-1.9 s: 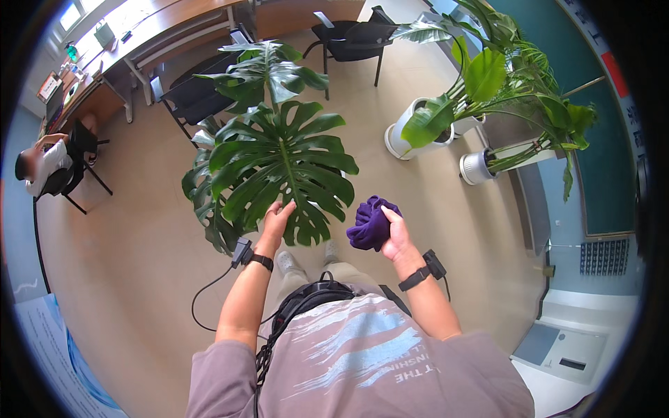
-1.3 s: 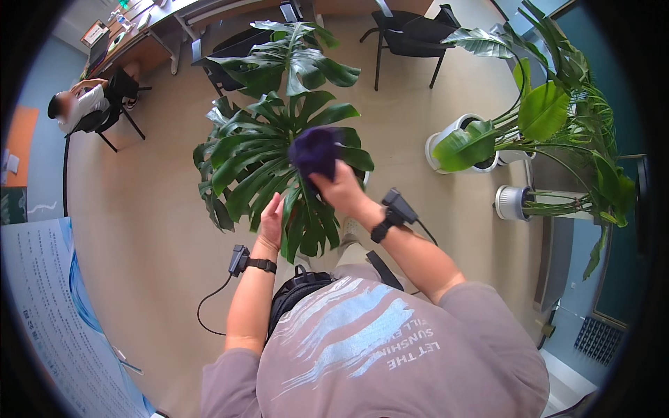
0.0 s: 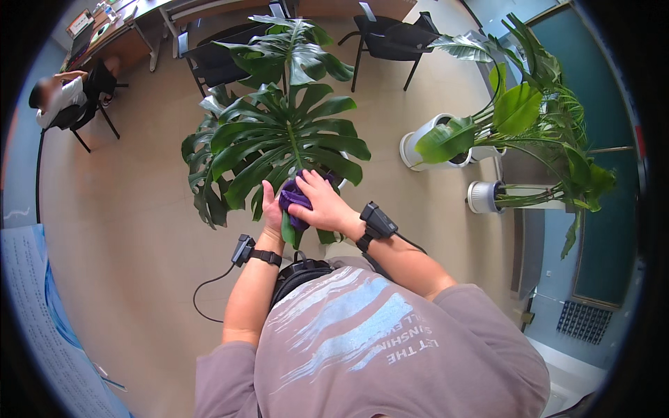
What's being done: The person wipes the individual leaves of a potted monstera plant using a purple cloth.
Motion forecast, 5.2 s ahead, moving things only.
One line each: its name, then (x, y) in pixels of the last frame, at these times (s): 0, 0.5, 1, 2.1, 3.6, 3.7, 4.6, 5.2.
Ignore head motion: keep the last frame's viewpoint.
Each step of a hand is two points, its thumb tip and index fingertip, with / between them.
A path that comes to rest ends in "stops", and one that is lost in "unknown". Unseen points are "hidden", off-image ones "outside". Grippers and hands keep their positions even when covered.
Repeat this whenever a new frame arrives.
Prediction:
purple cloth: (297, 199) (313, 220) (342, 231) (315, 207) (303, 184) (299, 192) (312, 198) (290, 207)
left hand: (261, 180)/(307, 174) (265, 180)/(311, 176) (255, 186)/(298, 176) (266, 195)/(311, 185) (281, 192)/(302, 187) (278, 194)/(299, 188) (268, 194)/(296, 186) (261, 195)/(293, 196)
right hand: (294, 212)/(300, 178) (320, 236)/(303, 213) (347, 222)/(338, 214) (310, 233)/(308, 216) (303, 174)/(301, 178) (295, 181)/(295, 184) (306, 196)/(303, 188) (284, 212)/(290, 208)

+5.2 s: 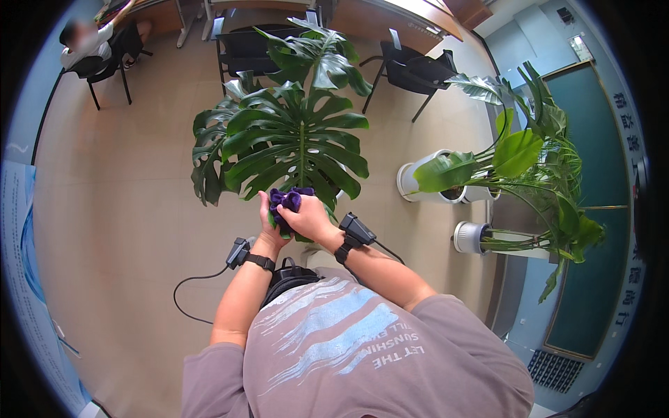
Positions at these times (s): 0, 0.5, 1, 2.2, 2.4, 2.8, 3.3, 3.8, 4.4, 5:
purple cloth: (286, 205) (297, 232) (293, 189) (302, 185) (305, 191) (302, 211) (313, 204) (327, 175) (332, 133) (291, 159)
left hand: (260, 189)/(291, 195) (264, 187)/(298, 186) (263, 187)/(294, 184) (275, 181)/(308, 181) (275, 182)/(308, 183) (274, 182)/(306, 188) (257, 186)/(290, 185) (236, 191)/(248, 173) (255, 172)/(269, 168) (269, 165)/(283, 162)
right hand: (280, 208)/(286, 206) (291, 228)/(292, 226) (282, 198)/(283, 187) (299, 193)/(301, 183) (295, 207)/(298, 192) (298, 232)/(297, 214) (312, 208)/(309, 197) (328, 170)/(329, 161) (337, 125)/(332, 121) (282, 169)/(285, 159)

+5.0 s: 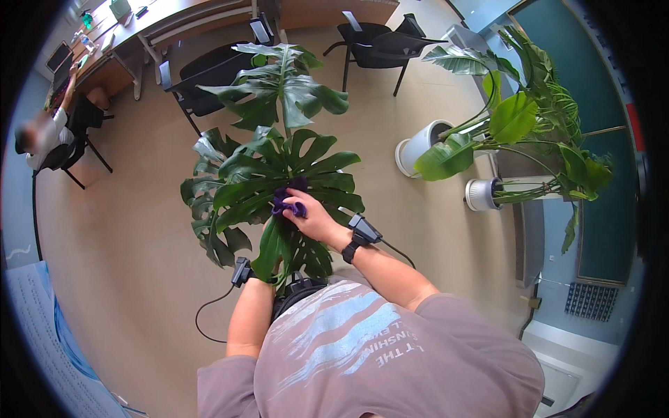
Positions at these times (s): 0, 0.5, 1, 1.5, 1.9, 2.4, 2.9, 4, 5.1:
purple cloth: (289, 201) (283, 208) (276, 238) (310, 208) (277, 211) (275, 224) (270, 261) (267, 232) (325, 227)
left hand: (269, 209)/(281, 200) (265, 205)/(272, 198) (271, 218)/(284, 204) (271, 203)/(284, 193) (254, 200)/(276, 201) (253, 203)/(284, 199) (261, 207)/(281, 205) (247, 210)/(272, 201) (218, 212)/(225, 193)
right hand: (283, 214)/(282, 202) (273, 218)/(279, 201) (269, 255)/(271, 238) (306, 197)/(300, 197) (264, 222)/(269, 209) (261, 243)/(265, 233) (271, 262)/(269, 260) (258, 243)/(263, 237) (324, 217)/(315, 209)

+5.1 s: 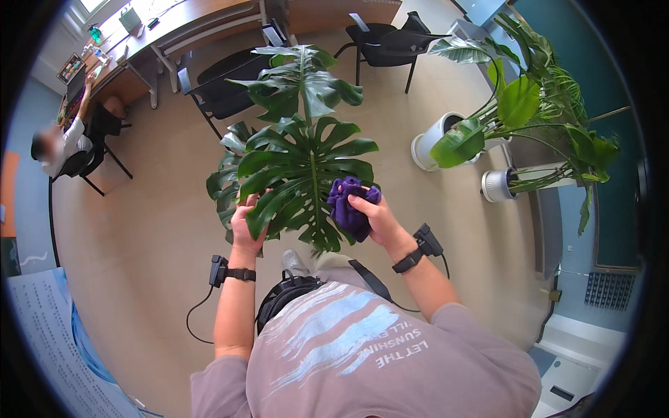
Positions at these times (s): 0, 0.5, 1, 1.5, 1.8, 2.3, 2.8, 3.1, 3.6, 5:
purple cloth: (351, 207) (356, 179) (345, 169) (322, 169) (311, 167) (283, 181) (282, 198) (325, 178) (277, 184) (274, 202)
left hand: (246, 201)/(252, 183) (250, 176)/(265, 175) (276, 152)/(297, 153) (303, 169)/(313, 172) (303, 174)/(313, 177) (294, 180)/(301, 186) (291, 168)/(303, 171) (297, 204)/(309, 186) (273, 177)/(292, 180) (277, 177)/(298, 179)
right hand: (351, 197)/(341, 190) (361, 164)/(354, 159) (346, 153)/(346, 150) (317, 167)/(322, 162) (305, 166)/(311, 162) (275, 186)/(284, 184) (276, 197)/(282, 192) (322, 170)/(324, 164) (267, 191)/(275, 181) (262, 208)/(272, 202)

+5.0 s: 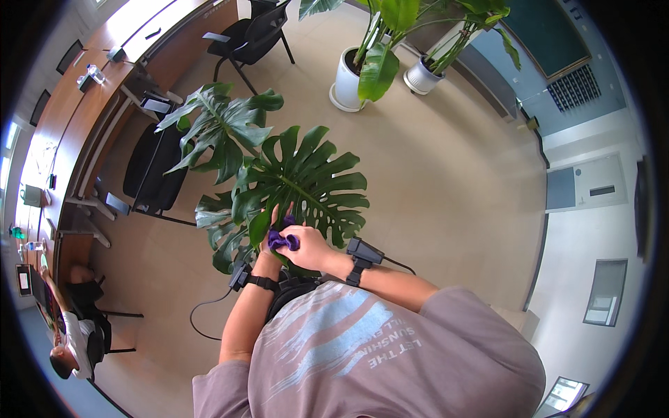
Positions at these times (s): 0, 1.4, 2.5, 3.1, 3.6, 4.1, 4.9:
purple cloth: (282, 237) (283, 253) (291, 174) (279, 164) (255, 191) (298, 167) (267, 203)
left hand: (263, 216)/(279, 203) (245, 213)/(268, 197) (254, 184)/(260, 179) (264, 188)/(265, 179) (256, 188)/(265, 184) (262, 175)/(273, 169) (256, 195)/(260, 182)
right hand: (278, 249)/(281, 238) (278, 261)/(279, 253) (278, 166)/(276, 164) (271, 163)/(275, 163) (248, 198)/(253, 192) (290, 161)/(289, 160) (261, 209)/(263, 205)

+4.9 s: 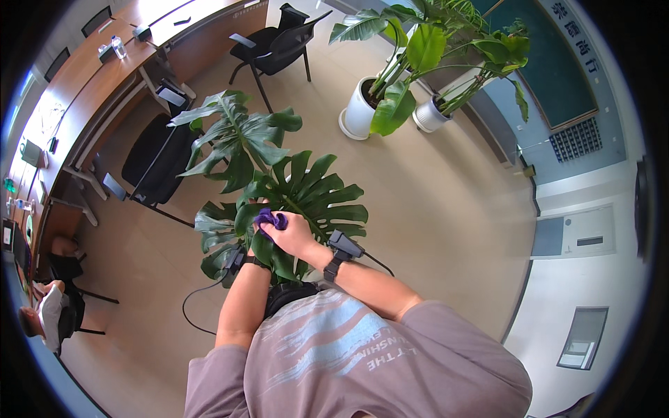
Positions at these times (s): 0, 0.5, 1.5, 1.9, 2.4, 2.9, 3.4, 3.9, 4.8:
purple cloth: (270, 220) (291, 211) (289, 267) (350, 249) (394, 234) (388, 208) (368, 184) (362, 190) (320, 226)
left hand: (257, 208)/(262, 196) (254, 207)/(265, 199) (256, 214)/(274, 206) (256, 236)/(270, 232) (306, 281)/(305, 277) (369, 230)/(358, 226) (327, 247)/(320, 240) (333, 224)/(326, 216) (317, 238)/(304, 229)
right hand: (263, 226)/(265, 222) (282, 207)/(280, 203) (283, 262)/(278, 253) (347, 242)/(340, 235) (390, 226)/(384, 222) (383, 203)/(374, 200) (360, 179)/(351, 183) (353, 185)/(340, 189) (330, 228)/(317, 228)

